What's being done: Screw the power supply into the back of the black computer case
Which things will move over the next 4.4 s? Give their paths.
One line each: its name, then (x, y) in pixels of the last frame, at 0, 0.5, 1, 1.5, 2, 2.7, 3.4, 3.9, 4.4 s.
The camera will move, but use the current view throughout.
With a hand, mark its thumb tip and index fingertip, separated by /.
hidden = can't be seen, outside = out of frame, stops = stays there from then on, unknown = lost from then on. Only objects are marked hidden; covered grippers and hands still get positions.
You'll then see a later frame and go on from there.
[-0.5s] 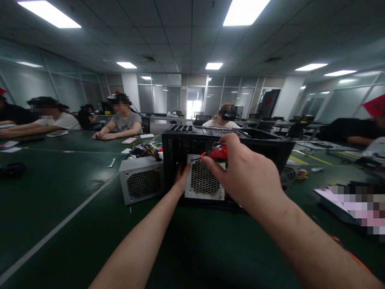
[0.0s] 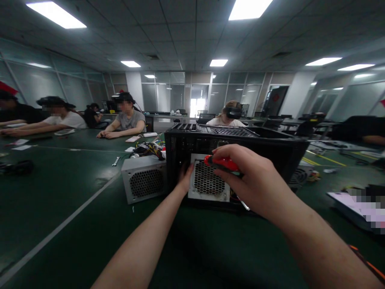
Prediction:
red and black screwdriver: (217, 162) (227, 153) (214, 163) (210, 156) (219, 156) (230, 217) (226, 220) stops
right hand: (220, 167)/(214, 159) (231, 146)/(242, 147) (222, 170)/(214, 161) (220, 161)/(209, 153) (219, 156)/(233, 143) (248, 238)/(244, 219) (239, 243)/(235, 226) stops

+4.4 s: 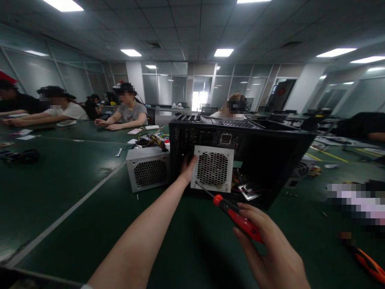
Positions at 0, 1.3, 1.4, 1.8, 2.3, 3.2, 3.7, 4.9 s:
red and black screwdriver: (228, 207) (217, 199) (214, 200) (213, 197) (215, 197) (215, 198) (223, 190) (210, 195)
right hand: (240, 228)/(237, 212) (227, 214)/(217, 200) (222, 216)/(215, 201) (215, 208)/(216, 196) (219, 213)/(218, 194) (223, 209)/(223, 196) (229, 192)/(231, 180) (210, 200)/(222, 201)

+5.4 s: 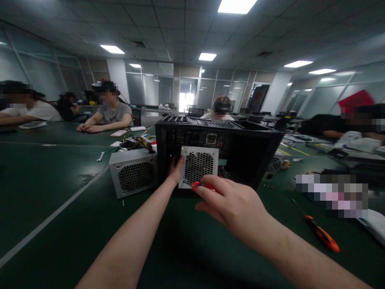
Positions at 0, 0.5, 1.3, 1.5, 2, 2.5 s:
right hand: (201, 202)/(198, 190) (218, 206)/(201, 198) (218, 203)/(199, 190) (218, 201)/(203, 195) (207, 206)/(198, 193) (203, 206)/(201, 192)

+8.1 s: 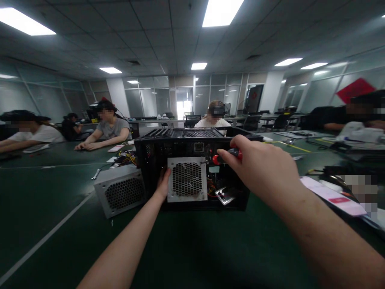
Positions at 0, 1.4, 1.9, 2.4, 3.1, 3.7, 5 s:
red and black screwdriver: (221, 158) (225, 161) (225, 164) (224, 164) (221, 169) (222, 163) (221, 164)
right hand: (223, 152)/(233, 149) (227, 162)/(228, 152) (234, 170)/(225, 160) (226, 167)/(224, 159) (229, 178)/(223, 157) (226, 165)/(230, 160) (218, 164)/(229, 159)

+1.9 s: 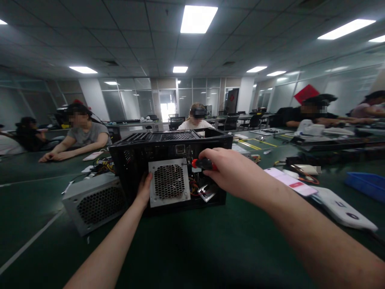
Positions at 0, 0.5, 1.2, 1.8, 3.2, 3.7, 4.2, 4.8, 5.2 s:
red and black screwdriver: (200, 163) (198, 163) (196, 168) (198, 163) (197, 163) (232, 178) (200, 165) (216, 204) (215, 203)
right hand: (207, 168)/(200, 159) (200, 166)/(199, 159) (202, 176)/(197, 157) (201, 164)/(205, 159) (194, 163)/(204, 158) (234, 180)/(245, 170) (202, 176)/(211, 157) (217, 208)/(225, 201) (217, 207)/(225, 200)

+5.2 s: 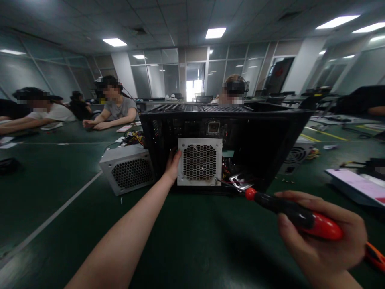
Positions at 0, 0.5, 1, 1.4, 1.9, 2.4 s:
red and black screwdriver: (274, 205) (274, 205) (269, 199) (255, 197) (259, 200) (253, 195)
right hand: (273, 209)/(300, 207) (273, 211)/(300, 206) (271, 210)/(290, 196) (265, 206)/(269, 203) (270, 215)/(260, 183) (268, 211)/(250, 192)

